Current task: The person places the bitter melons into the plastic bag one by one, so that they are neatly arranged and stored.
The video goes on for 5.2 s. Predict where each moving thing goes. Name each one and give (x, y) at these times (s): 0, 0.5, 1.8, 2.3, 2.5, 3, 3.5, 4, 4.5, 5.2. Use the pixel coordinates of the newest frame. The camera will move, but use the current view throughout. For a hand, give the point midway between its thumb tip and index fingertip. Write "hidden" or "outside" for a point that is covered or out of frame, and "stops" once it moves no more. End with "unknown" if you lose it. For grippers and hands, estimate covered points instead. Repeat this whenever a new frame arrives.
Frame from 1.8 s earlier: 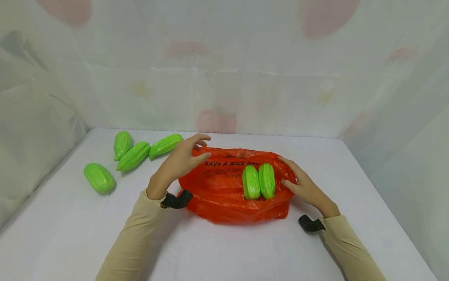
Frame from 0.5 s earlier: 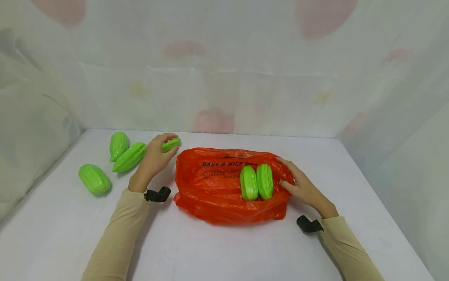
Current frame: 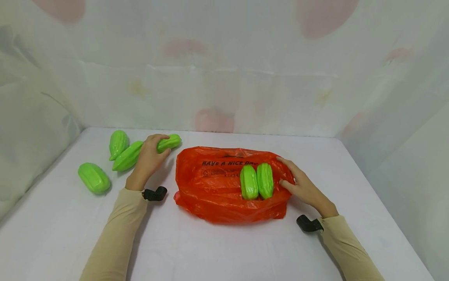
green bitter melon: (166, 144) (166, 145) (166, 150) (164, 152) (164, 150) (165, 148) (167, 144) (171, 140) (181, 141) (199, 150)
left hand: (163, 143) (161, 145) (161, 151) (164, 150) (163, 148) (165, 143) (165, 137) (169, 133) (179, 134) (200, 144)

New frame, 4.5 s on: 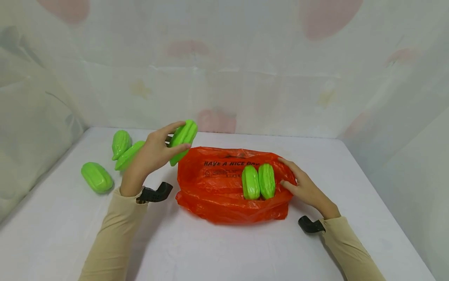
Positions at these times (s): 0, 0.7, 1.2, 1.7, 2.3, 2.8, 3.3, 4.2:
green bitter melon: (183, 141) (201, 150) (211, 156) (218, 165) (226, 172) (228, 176) (229, 178) (234, 182)
left hand: (182, 134) (202, 144) (212, 152) (220, 162) (227, 171) (228, 174) (229, 174) (230, 180)

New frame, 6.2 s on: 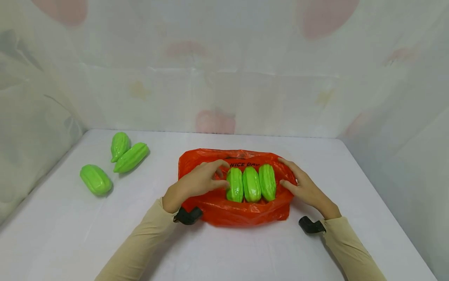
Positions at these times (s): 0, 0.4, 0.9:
left hand: (224, 178) (219, 166) (211, 159)

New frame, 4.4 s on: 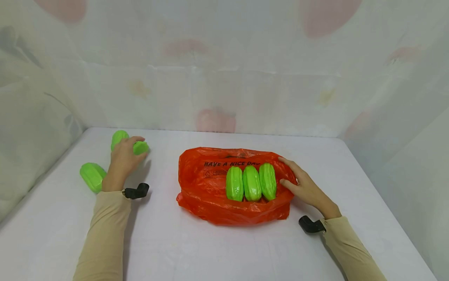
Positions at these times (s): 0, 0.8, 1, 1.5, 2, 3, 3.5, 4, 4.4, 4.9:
green bitter melon with pointed tip: (134, 155) (141, 155) (142, 155) (144, 157) (146, 156) (156, 148) (163, 145) (177, 146) (189, 151) (203, 157)
left hand: (139, 146) (138, 147) (140, 149) (142, 151) (145, 147) (156, 138) (163, 134) (176, 135) (188, 140) (202, 148)

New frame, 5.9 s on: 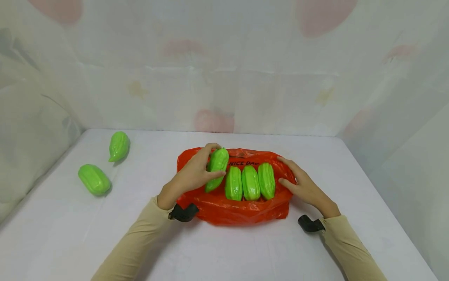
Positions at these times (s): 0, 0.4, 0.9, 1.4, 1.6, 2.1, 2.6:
green bitter melon with pointed tip: (217, 169) (218, 175) (217, 180) stops
left hand: (218, 161) (219, 167) (216, 169) (216, 174) (215, 173) (212, 166) (210, 161)

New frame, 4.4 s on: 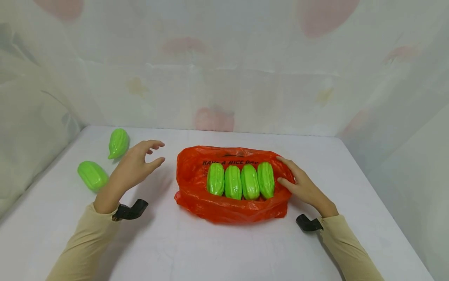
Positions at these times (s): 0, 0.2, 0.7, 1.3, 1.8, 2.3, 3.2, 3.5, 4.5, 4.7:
plump green bitter melon: (93, 176) (93, 176) (93, 176) (93, 176) (93, 176) (93, 176) (98, 178) (100, 180) (114, 178) (118, 177)
left hand: (157, 153) (150, 152) (135, 150) (116, 148) (108, 151) (99, 156) (98, 169) (101, 171) (120, 174) (124, 173)

